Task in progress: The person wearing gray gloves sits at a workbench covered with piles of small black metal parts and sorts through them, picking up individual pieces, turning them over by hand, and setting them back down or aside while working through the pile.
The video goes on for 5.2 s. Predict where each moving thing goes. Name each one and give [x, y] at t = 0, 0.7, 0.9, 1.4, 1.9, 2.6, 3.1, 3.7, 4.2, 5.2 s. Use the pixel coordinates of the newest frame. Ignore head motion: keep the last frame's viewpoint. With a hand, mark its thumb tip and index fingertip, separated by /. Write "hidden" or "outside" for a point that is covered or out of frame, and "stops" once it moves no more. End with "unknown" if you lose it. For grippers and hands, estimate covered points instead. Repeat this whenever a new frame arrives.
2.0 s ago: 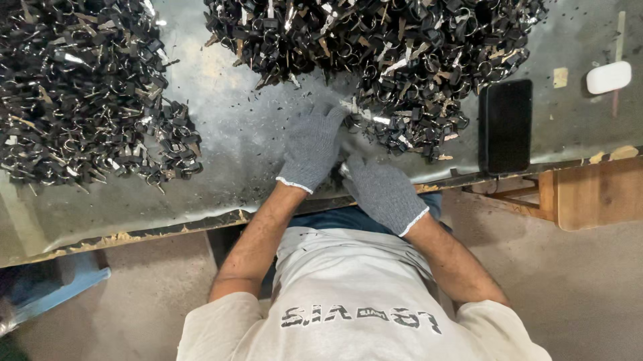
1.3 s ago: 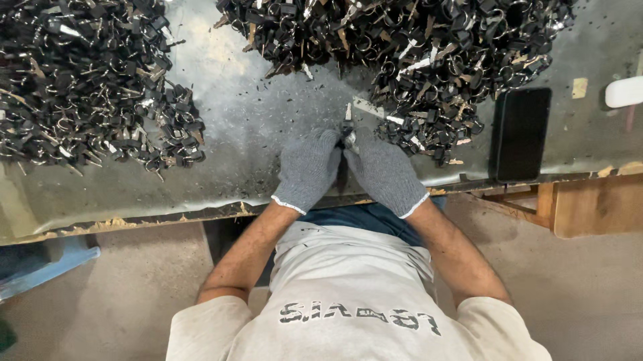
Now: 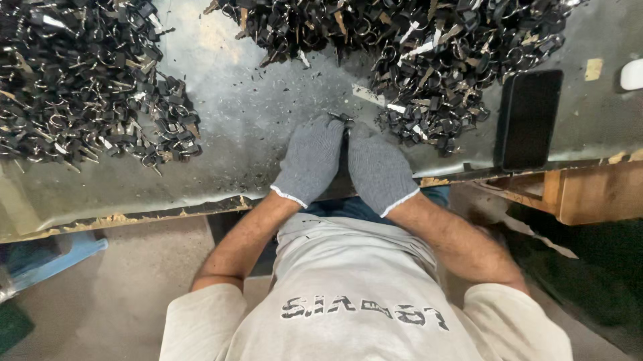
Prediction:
small trimming knife with taped handle: hidden hidden [355, 138] [352, 142] [349, 146] [354, 142] [357, 135] [378, 136] [359, 138] [351, 136]
black-headed keys on a ring: [344, 120] [353, 117] [354, 120] [352, 117] [347, 120] [352, 131] [351, 127] [349, 127] [350, 126] [345, 119]
left hand: [336, 145]/[340, 131] [337, 143]/[340, 131] [337, 146]/[340, 132] [338, 143]/[342, 131] [335, 143]/[341, 115] [340, 149]/[331, 145] [341, 145]/[333, 144] [337, 146]/[334, 140] [342, 145]/[335, 142] [337, 140]/[339, 127]
right hand: [357, 153]/[362, 140] [358, 146]/[369, 137] [361, 147]/[374, 115] [365, 142]/[374, 135] [361, 152]/[362, 129] [361, 153]/[369, 144] [359, 148]/[372, 136] [362, 134]/[383, 108] [355, 144]/[367, 133] [363, 142]/[367, 114]

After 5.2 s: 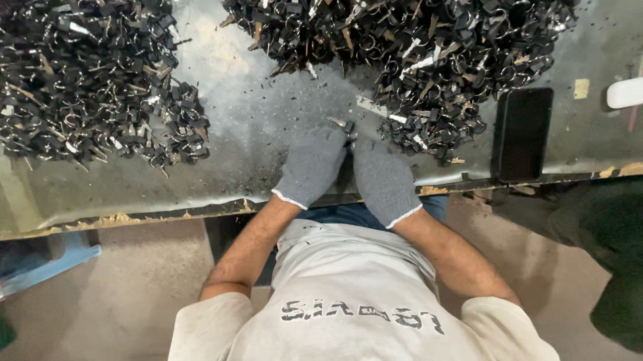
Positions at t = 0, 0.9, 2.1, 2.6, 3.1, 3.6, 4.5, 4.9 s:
small trimming knife with taped handle: [353, 146] hidden [357, 150] [355, 156] [360, 162] [354, 146] [357, 148] [358, 151]
black-headed keys on a ring: [348, 130] [354, 134] [353, 144] [205, 105] stops
left hand: [339, 150]/[341, 137] [333, 157]/[340, 131] [336, 158]/[327, 158] [380, 81]/[380, 64] [338, 151]/[340, 132] [338, 159]/[342, 140] [342, 156]/[345, 141] [341, 157]/[347, 142]
right hand: [364, 152]/[368, 126] [355, 163]/[365, 144] [358, 164]/[366, 152] [359, 171]/[368, 150] [359, 171]/[363, 152] [361, 162]/[358, 149] [366, 156]/[372, 150] [362, 161]/[366, 154]

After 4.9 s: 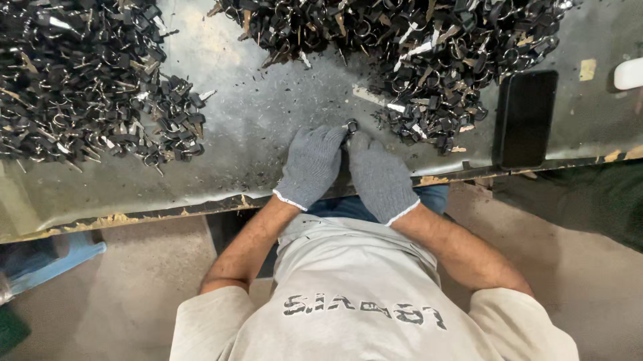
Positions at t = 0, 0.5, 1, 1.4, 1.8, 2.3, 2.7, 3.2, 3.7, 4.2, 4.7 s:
small trimming knife with taped handle: [357, 141] [359, 146] [363, 138] [362, 144] [349, 146] [373, 148] [376, 140] [352, 135] [354, 137] stops
left hand: [339, 149]/[345, 133] [337, 149]/[333, 142] [343, 151]/[332, 144] [338, 144]/[336, 131] [340, 155]/[331, 149] [347, 154]/[339, 137] [343, 136]/[343, 120] [338, 144]/[339, 131] [336, 140]/[338, 117] [336, 146]/[336, 133] [340, 152]/[334, 149]
right hand: [361, 151]/[365, 144] [362, 157]/[372, 144] [361, 154]/[368, 117] [361, 154]/[372, 133] [351, 162]/[361, 150] [367, 155]/[382, 126] [372, 150]/[385, 142] [359, 147]/[367, 136] [360, 153]/[366, 143] [362, 150]/[370, 129] [356, 148]/[364, 128]

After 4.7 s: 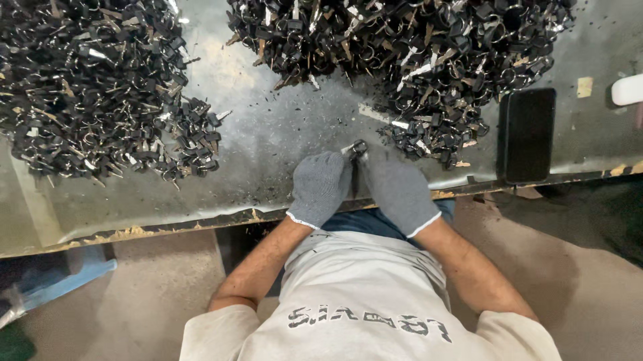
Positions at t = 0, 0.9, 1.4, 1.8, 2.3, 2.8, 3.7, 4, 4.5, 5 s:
small trimming knife with taped handle: [364, 157] [372, 161] [370, 161] [366, 156] [362, 150] [363, 153] [373, 165] [348, 182] [359, 187] [356, 159]
black-headed keys on a ring: [357, 149] [197, 90] stops
black-headed keys on a ring: hidden [375, 140] [353, 141] [358, 139] [361, 142] [360, 138] [362, 151] [362, 157] [371, 159] [355, 148]
left hand: [347, 168]/[342, 165] [361, 159]/[366, 141] [345, 159]/[345, 134] [344, 162]/[344, 152] [343, 164]/[345, 143] [343, 163]/[344, 144] [355, 186]/[353, 170] [359, 149]/[372, 132] [358, 165]/[359, 140] [344, 166]/[344, 151]
right hand: [363, 165]/[370, 145] [378, 180]/[385, 161] [371, 175]/[381, 152] [372, 163]/[375, 152] [359, 170]/[370, 158] [362, 162]/[375, 147] [370, 174]/[374, 142] [351, 195]/[359, 180] [359, 196]/[370, 183] [353, 176]/[366, 156]

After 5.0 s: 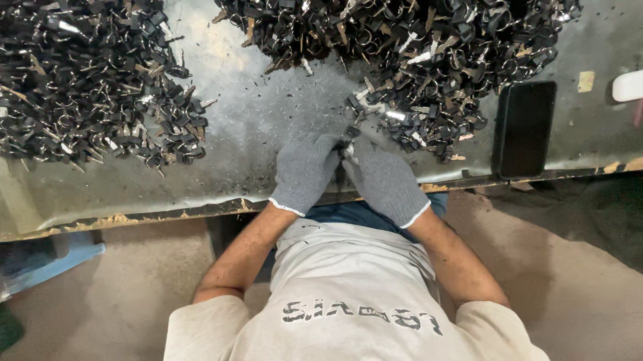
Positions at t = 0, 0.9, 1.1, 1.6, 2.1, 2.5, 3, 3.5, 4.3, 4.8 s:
black-headed keys on a ring: [349, 136] [350, 131] [347, 126] [348, 127] [352, 141] [344, 144] [347, 139] [196, 87] stops
black-headed keys on a ring: [357, 103] [357, 103] [357, 103] [357, 103] [357, 103] [357, 103] [357, 103] [364, 109] [351, 124] [352, 121]
left hand: [337, 155]/[337, 140] [336, 156]/[339, 141] [336, 154]/[338, 141] [334, 160]/[345, 138] [337, 158]/[332, 150] [337, 167]/[333, 165] [336, 157]/[329, 156] [356, 122]/[364, 108] [333, 149]/[334, 137] [334, 152]/[336, 138]
right hand: [346, 166]/[359, 146] [365, 150]/[369, 144] [358, 156]/[367, 142] [360, 163]/[363, 143] [363, 165]/[370, 154] [354, 167]/[362, 159] [357, 161]/[366, 147] [360, 166]/[372, 150] [357, 154]/[358, 141] [362, 150]/[364, 136]

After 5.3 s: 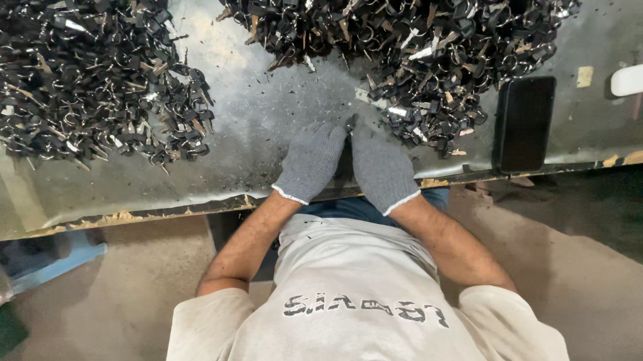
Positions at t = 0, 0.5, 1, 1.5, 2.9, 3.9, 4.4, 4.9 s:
small trimming knife with taped handle: hidden [353, 140] [354, 140] [357, 133] [350, 147] [342, 172] hidden hidden
left hand: [337, 148]/[341, 134] [337, 143]/[339, 127] [338, 142]/[331, 112] [334, 144]/[336, 118] [339, 156]/[336, 152] [350, 135]/[352, 115] [340, 151]/[339, 139] [336, 152]/[347, 129]
right hand: [367, 146]/[366, 117] [354, 154]/[364, 137] [358, 150]/[369, 142] [347, 146]/[357, 138] [354, 167]/[362, 162] [344, 185]/[353, 162] [364, 151]/[369, 142] [351, 158]/[357, 141]

